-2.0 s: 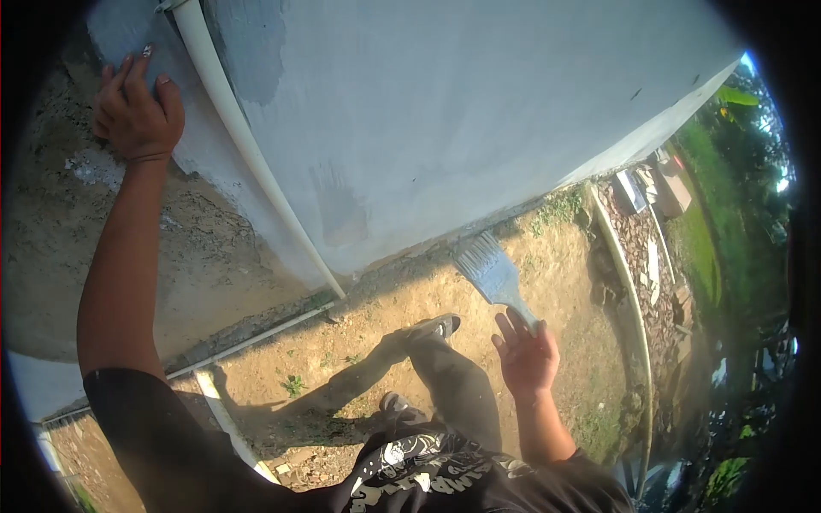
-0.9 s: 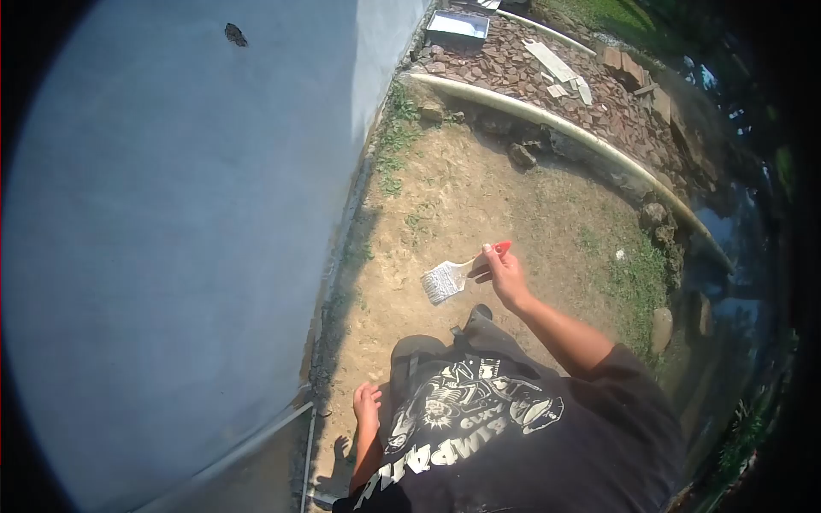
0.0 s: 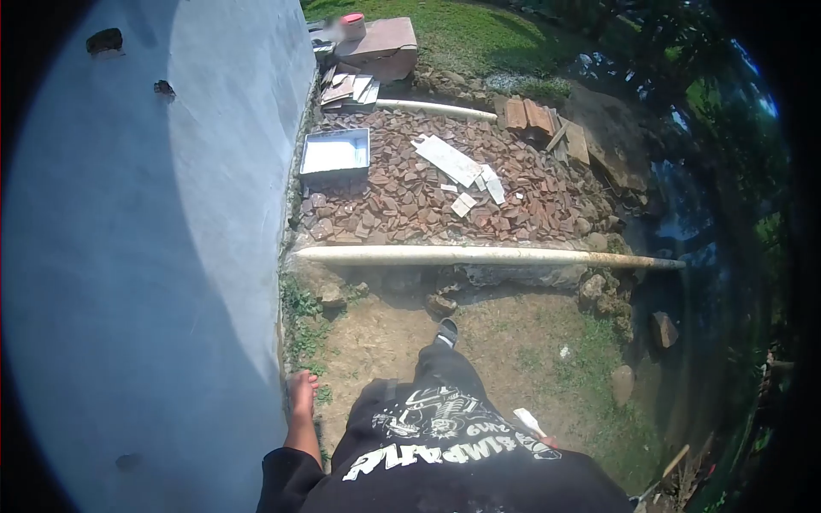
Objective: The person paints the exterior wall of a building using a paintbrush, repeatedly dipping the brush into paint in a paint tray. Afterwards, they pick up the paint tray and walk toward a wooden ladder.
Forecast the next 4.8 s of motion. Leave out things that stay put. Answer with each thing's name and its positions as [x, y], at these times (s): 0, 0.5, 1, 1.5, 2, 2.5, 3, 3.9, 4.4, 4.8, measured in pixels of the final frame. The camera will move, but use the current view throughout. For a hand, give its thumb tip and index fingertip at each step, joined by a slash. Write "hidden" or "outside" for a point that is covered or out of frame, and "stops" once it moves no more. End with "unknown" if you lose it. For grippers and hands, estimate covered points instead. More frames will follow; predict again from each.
paintbrush with red-tipped handle: [534, 426] [484, 151] [386, 102] [356, 131] [353, 144] [357, 148] [354, 151] [353, 140] [346, 105] [308, 43]
left hand: [308, 371]/[310, 369] [348, 286]/[344, 290] [298, 106]/[302, 109] [377, 179]/[384, 182] [358, 169]/[358, 174] [357, 164]/[359, 168] [358, 168]/[360, 173] [356, 166]/[359, 169] [358, 171]/[358, 174] [315, 47]/[321, 50]
right hand: [556, 435]/[540, 436] [506, 144]/[502, 151] [394, 92]/[394, 98] [357, 129]/[357, 129] [358, 140]/[357, 141] [358, 144]/[358, 146] [357, 148]/[356, 148] [359, 140]/[357, 140] [362, 103]/[351, 101] [337, 38]/[322, 34]

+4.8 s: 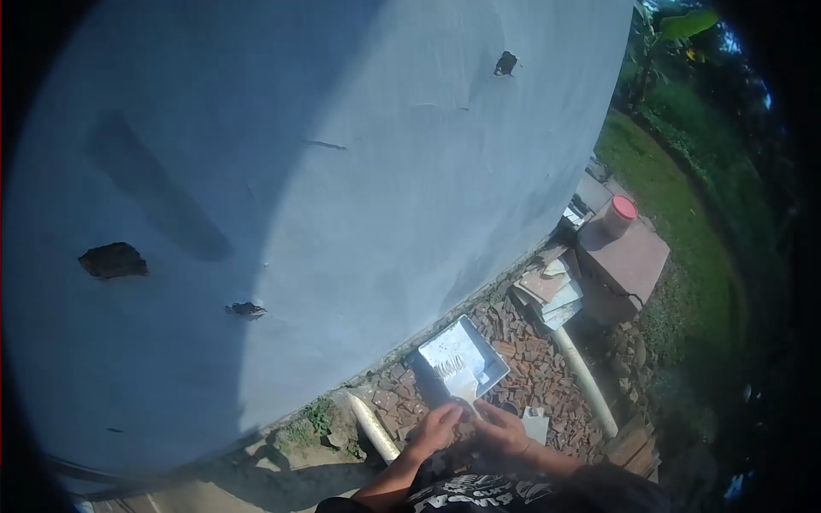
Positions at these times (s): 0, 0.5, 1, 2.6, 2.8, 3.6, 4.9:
paintbrush with red-tipped handle: [464, 389] [460, 406] [486, 406] hidden hidden hidden hidden
left hand: [458, 411]/[465, 411] [472, 430]/[479, 423] [509, 422]/[510, 420] unknown
right hand: [483, 435]/[473, 420] [495, 450]/[479, 445] [525, 435]/[531, 409] unknown

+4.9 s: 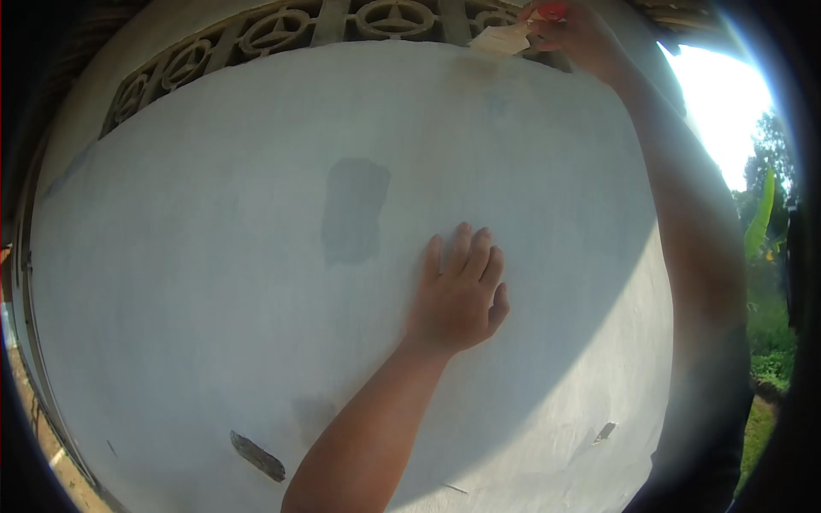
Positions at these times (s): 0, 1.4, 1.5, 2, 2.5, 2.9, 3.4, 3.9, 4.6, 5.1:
paintbrush with red-tipped handle: [513, 35] [467, 112] [487, 170] [500, 41] [561, 182] [528, 63] [529, 43] [562, 157] [549, 207] [494, 136]
left hand: [494, 285]/[493, 254] [487, 286]/[485, 261] [487, 295]/[486, 275] [484, 290]/[489, 270] [485, 291]/[487, 269] [484, 288]/[486, 268] [484, 287]/[484, 267] [487, 290]/[488, 268] [484, 289]/[483, 273] [482, 290]/[480, 273]
right hand: [529, 27]/[524, 27] [497, 111]/[483, 107] [520, 169]/[511, 161] [515, 23]/[515, 26] [579, 171]/[575, 164] [533, 55]/[528, 51] [537, 41]/[538, 41] [579, 130]/[575, 126] [567, 208]/[566, 202] [516, 144]/[511, 133]

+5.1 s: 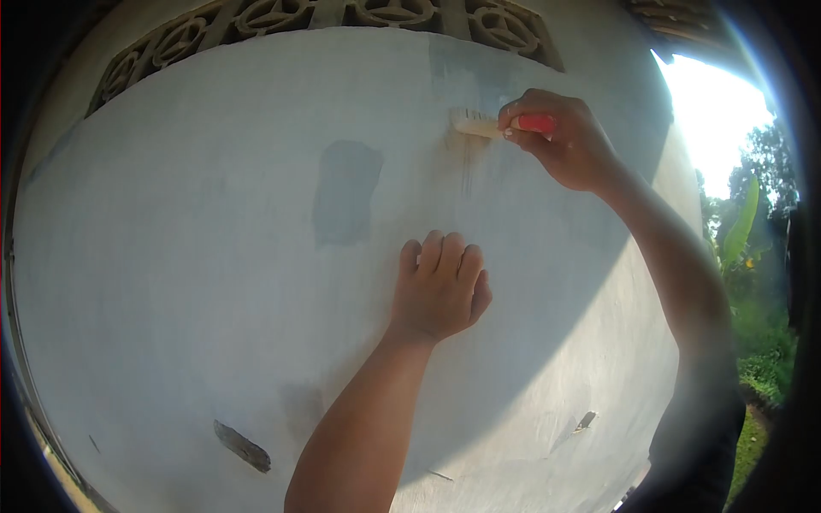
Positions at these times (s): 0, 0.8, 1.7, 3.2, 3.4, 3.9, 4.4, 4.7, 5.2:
paintbrush with red-tipped handle: [493, 126] [557, 219] [554, 79] [564, 47] [570, 130] [546, 51] [576, 183] [576, 119] [581, 201]
right hand: [513, 135]/[509, 124] [575, 214]/[570, 209] [564, 71]/[559, 70] [580, 52]/[576, 50] [582, 144]/[576, 138] [559, 52]/[555, 49] [588, 162]/[581, 164] [587, 131]/[584, 127] [587, 236]/[591, 233]

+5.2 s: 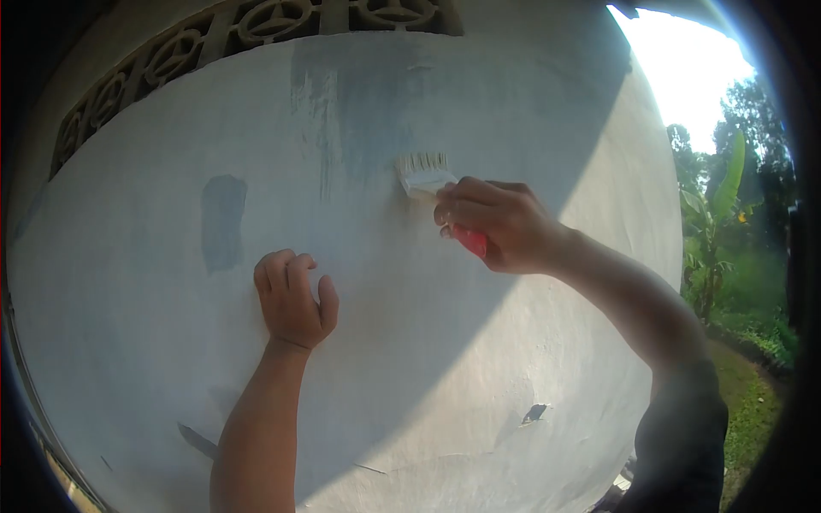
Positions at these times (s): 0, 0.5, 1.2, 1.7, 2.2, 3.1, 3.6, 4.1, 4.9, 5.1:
paintbrush with red-tipped handle: [436, 189] [520, 498] outside outside outside outside outside outside [552, 499] [601, 399]
left hand: [322, 278]/[310, 262] [340, 324]/[326, 315] outside outside outside outside outside outside outside/[431, 510] [441, 452]/[454, 448]
right hand: [453, 228]/[450, 226] [535, 502]/[533, 493] outside outside outside outside outside outside [589, 495]/[588, 495] [633, 393]/[638, 389]

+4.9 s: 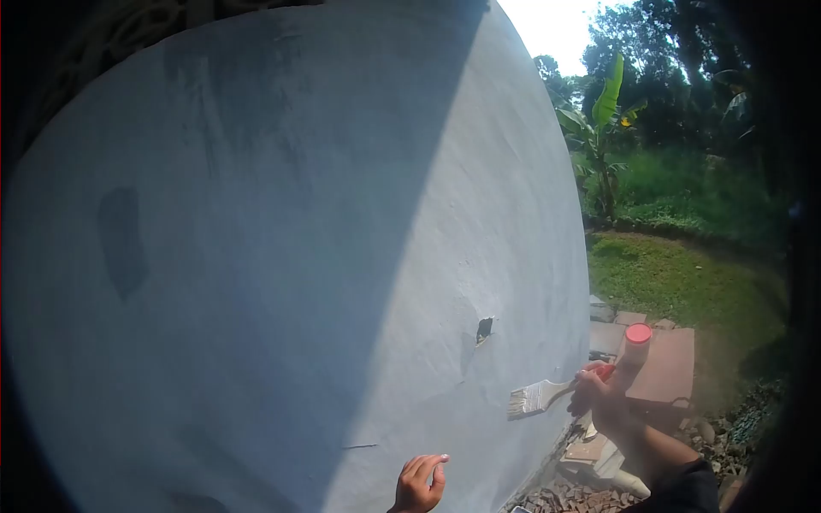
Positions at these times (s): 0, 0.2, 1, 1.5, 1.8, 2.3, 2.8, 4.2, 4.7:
paintbrush with red-tipped handle: [549, 392] [547, 275] [474, 18] [444, 2] [449, 22] [445, 17] [461, 37] [449, 64] [452, 81]
left hand: [437, 467]/[442, 459] [420, 390]/[431, 378] [432, 205]/[436, 189] [425, 203]/[428, 187] [425, 204]/[429, 188] [418, 207]/[424, 190] [422, 208]/[429, 192] stops
right hand: [582, 373]/[580, 375] [576, 258]/[578, 254] [492, 5]/[497, 8] outside/[462, 6] [473, 6]/[475, 12] outside/[465, 2] [480, 14]/[478, 7] [473, 40]/[474, 45] [468, 47]/[472, 52]

